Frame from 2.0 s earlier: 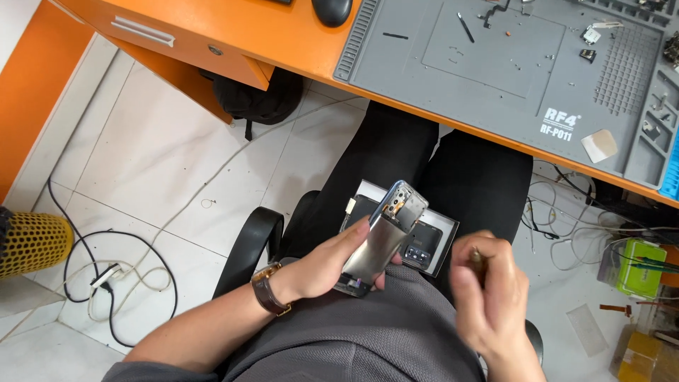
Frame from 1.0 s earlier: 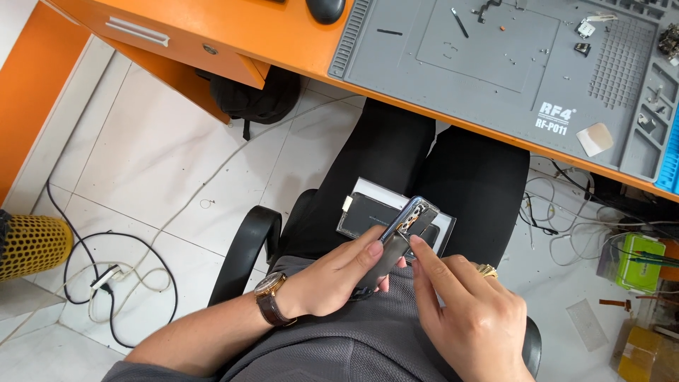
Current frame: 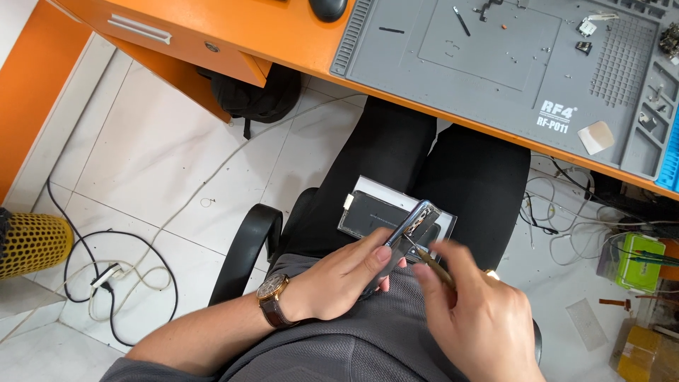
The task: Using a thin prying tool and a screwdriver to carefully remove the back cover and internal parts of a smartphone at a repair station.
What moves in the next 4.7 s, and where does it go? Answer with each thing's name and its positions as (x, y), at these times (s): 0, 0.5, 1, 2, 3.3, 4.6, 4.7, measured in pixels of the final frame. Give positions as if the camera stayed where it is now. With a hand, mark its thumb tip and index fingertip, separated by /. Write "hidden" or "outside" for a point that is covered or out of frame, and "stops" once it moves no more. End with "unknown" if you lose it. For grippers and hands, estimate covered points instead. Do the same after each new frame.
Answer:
blue smartphone with open back: (401, 244) (397, 224) (385, 216) (412, 88) (376, 107) (432, 138) (435, 134)
small brass-handled screwdriver: (433, 264) (469, 236) (466, 216) (562, 126) (490, 196) (489, 157) (488, 158)
shallow box with phone back cover: (389, 218) (389, 218) (417, 224) (459, 129) (417, 209) (412, 213) (412, 213)
left hand: (387, 248)/(408, 255) (386, 245)/(400, 219) (387, 241)/(382, 199) (388, 117)/(406, 86) (335, 89)/(401, 124) (406, 124)/(447, 134) (411, 134)/(443, 127)
right hand: (426, 272)/(441, 260) (471, 253)/(478, 241) (449, 219)/(453, 220) (533, 124)/(540, 136) (473, 198)/(476, 195) (498, 157)/(499, 142) (494, 157)/(497, 146)

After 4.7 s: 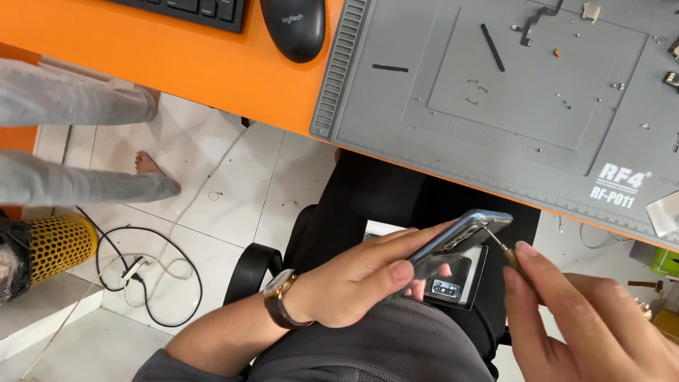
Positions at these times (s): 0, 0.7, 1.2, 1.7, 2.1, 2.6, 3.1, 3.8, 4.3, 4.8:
blue smartphone with open back: (443, 250) (394, 322) (402, 353) (401, 351) (361, 298) (365, 295) (397, 369) (379, 370) outside (390, 358)
small brass-handled screwdriver: (513, 260) (465, 326) (465, 342) (471, 342) (462, 323) (453, 303) (490, 372) outside outside (521, 301)
left hand: (409, 266)/(455, 223) (373, 352)/(403, 292) outside/(411, 318) outside/(411, 315) (341, 331)/(366, 270) (343, 326)/(368, 269) (350, 356)/(429, 364) outside/(416, 331) outside (381, 312)/(436, 369)
right hand: (522, 257)/(527, 250) (458, 321)/(465, 315) (452, 339)/(461, 331) (458, 339)/(466, 329) (456, 306)/(443, 274) (463, 323)/(459, 300) (490, 377)/(477, 347) (423, 365)/(412, 348) outside (528, 322)/(491, 295)

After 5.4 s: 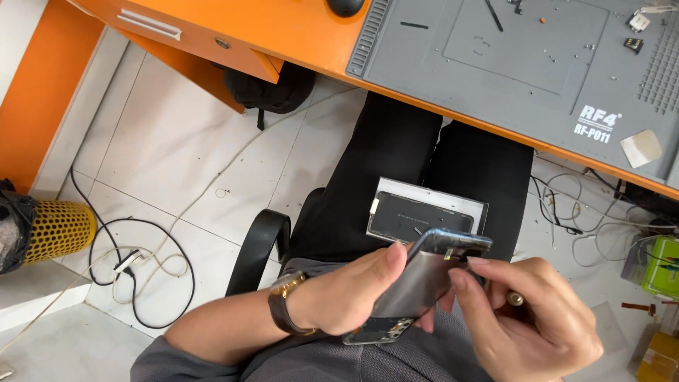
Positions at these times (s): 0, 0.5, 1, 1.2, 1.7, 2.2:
blue smartphone with open back: (416, 284) (473, 263) (459, 260) (464, 258) (458, 260) (463, 262)
small brass-handled screwdriver: (513, 298) (527, 311) (511, 293) (511, 295) (530, 315) (532, 321)
left hand: (396, 247)/(454, 295) (426, 304)/(492, 226) (426, 308)/(479, 217) (428, 305)/(481, 219) (430, 313)/(475, 217) (427, 310)/(482, 220)
right hand: (454, 262)/(476, 264) (465, 269)/(483, 270) (450, 274)/(462, 270) (455, 278)/(466, 272) (460, 273)/(492, 290) (456, 277)/(494, 300)

